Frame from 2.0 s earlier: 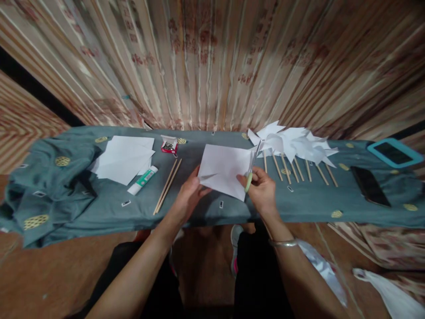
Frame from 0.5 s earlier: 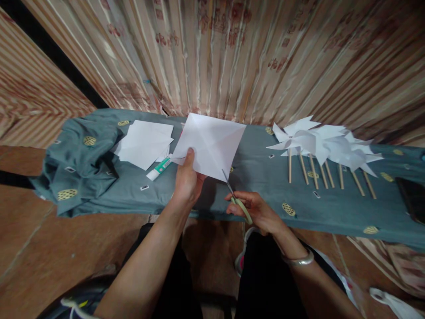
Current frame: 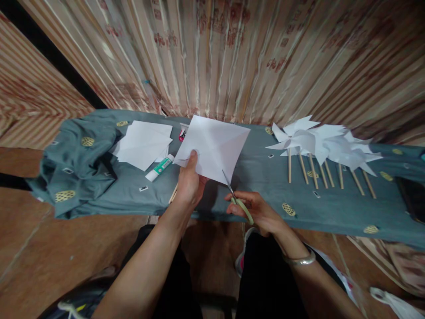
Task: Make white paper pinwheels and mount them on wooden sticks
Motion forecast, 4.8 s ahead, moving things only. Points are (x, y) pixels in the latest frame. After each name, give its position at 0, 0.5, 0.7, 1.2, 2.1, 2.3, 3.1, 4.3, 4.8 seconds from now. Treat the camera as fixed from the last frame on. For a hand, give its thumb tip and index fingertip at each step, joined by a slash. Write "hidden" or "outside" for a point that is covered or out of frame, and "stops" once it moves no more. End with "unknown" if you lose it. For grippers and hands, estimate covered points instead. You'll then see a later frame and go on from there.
white creased paper square: (214, 149) (213, 148) (212, 148) (212, 148) (211, 149) (216, 153) (219, 155) (222, 156) (224, 158)
left hand: (195, 151)/(199, 146) (195, 150)/(198, 147) (195, 151)/(198, 146) (195, 152)/(198, 146) (195, 151)/(197, 145) (198, 154)/(202, 148) (201, 155)/(203, 149) (205, 157)/(206, 150) (206, 158)/(206, 151)

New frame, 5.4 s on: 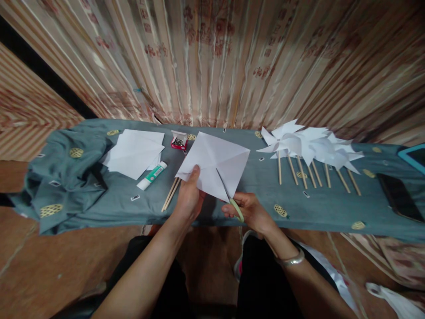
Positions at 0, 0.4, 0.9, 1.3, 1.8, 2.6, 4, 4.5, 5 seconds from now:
white creased paper square: (214, 166) (214, 166) (207, 168) (231, 199) (227, 167) (203, 152) (205, 153) (204, 153) (208, 155)
green-handled scissors: (230, 200) (230, 201) (271, 179) (260, 178) (266, 169) (230, 204) stops
left hand: (198, 166)/(197, 158) (197, 165)/(198, 157) (190, 165)/(191, 158) (216, 179)/(220, 182) (221, 172)/(220, 164) (187, 157)/(190, 150) (189, 158)/(193, 152) (187, 158)/(191, 151) (192, 160)/(194, 152)
right hand: (218, 211)/(224, 209) (218, 214)/(221, 209) (265, 185)/(257, 183) (248, 189)/(247, 182) (249, 171)/(251, 171) (222, 216)/(219, 212) (222, 218)/(221, 211) stops

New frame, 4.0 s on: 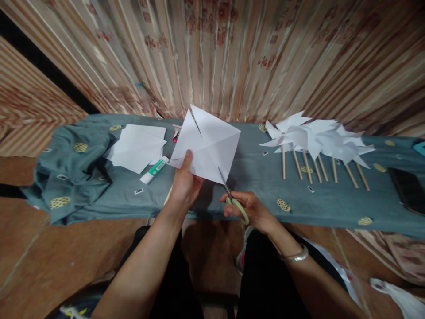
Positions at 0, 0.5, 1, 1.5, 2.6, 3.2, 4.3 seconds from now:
white creased paper square: (206, 146) (205, 147) (209, 148) (211, 150) (215, 153) stops
left hand: (190, 152)/(194, 145) (188, 152)/(192, 145) (193, 154)/(195, 146) (196, 155)/(197, 147) (201, 156)/(203, 151) stops

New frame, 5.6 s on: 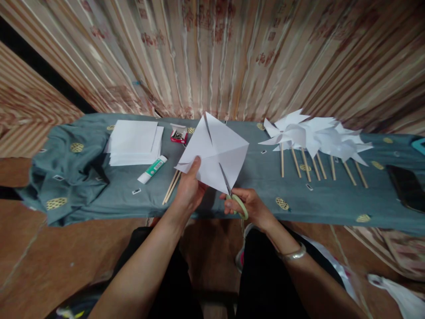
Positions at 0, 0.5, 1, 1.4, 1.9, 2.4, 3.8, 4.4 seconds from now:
white creased paper square: (214, 154) (214, 154) (214, 155) (215, 157) (214, 157) (214, 157) (201, 159) (238, 163)
green-handled scissors: (232, 194) (232, 195) (230, 196) (230, 195) (230, 195) (229, 195) (267, 190) (272, 169)
left hand: (199, 158)/(202, 151) (201, 156)/(198, 149) (201, 156)/(196, 148) (202, 158)/(197, 150) (201, 157)/(198, 150) (200, 157)/(197, 150) (186, 158)/(188, 150) (204, 158)/(224, 162)
right hand: (222, 203)/(221, 203) (224, 201)/(218, 203) (224, 203)/(219, 204) (223, 202)/(224, 205) (221, 203)/(217, 203) (219, 204)/(216, 202) (256, 198)/(251, 195) (252, 169)/(254, 165)

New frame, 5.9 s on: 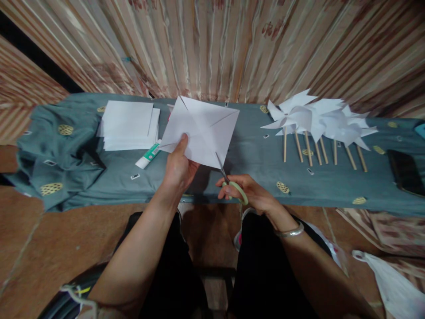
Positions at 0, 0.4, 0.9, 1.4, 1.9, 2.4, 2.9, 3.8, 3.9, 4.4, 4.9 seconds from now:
white creased paper square: (202, 131) (202, 132) (201, 132) (199, 133) (197, 133) (197, 133) (202, 136) (206, 137) (208, 137) (209, 140) (211, 142)
left hand: (186, 135)/(189, 126) (185, 135)/(189, 126) (185, 135)/(188, 127) (185, 136)/(188, 128) (183, 136)/(185, 127) (183, 137)/(184, 128) (188, 139)/(192, 134) (193, 141)/(194, 132) (194, 142)/(196, 134) (195, 143)/(198, 136) (197, 143)/(199, 138)
right hand: (219, 189)/(218, 192) (219, 190)/(218, 193) (218, 191)/(218, 193) (218, 192)/(218, 192) (217, 195)/(219, 192) (216, 192)/(218, 190) (216, 191)/(217, 188) (215, 188)/(216, 183) (215, 188)/(218, 185) (215, 188)/(217, 184) (216, 186)/(219, 187)

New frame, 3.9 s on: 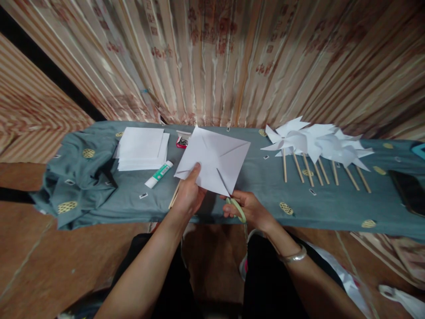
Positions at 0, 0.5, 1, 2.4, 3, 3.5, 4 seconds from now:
white creased paper square: (213, 159) (214, 162) (215, 164) (220, 178) (226, 177) stops
green-handled scissors: (231, 198) (232, 198) (232, 199) (271, 174) stops
left hand: (200, 164)/(202, 157) (201, 165)/(204, 159) (204, 166)/(205, 160) (207, 175)/(210, 169) (216, 173)/(226, 169) (195, 180)/(193, 173) (158, 181)/(158, 174)
right hand: (220, 209)/(222, 205) (220, 209)/(221, 204) (221, 207)/(224, 207) (272, 182)/(279, 168) (227, 197)/(225, 182) (229, 201)/(228, 183) (215, 192)/(215, 177)

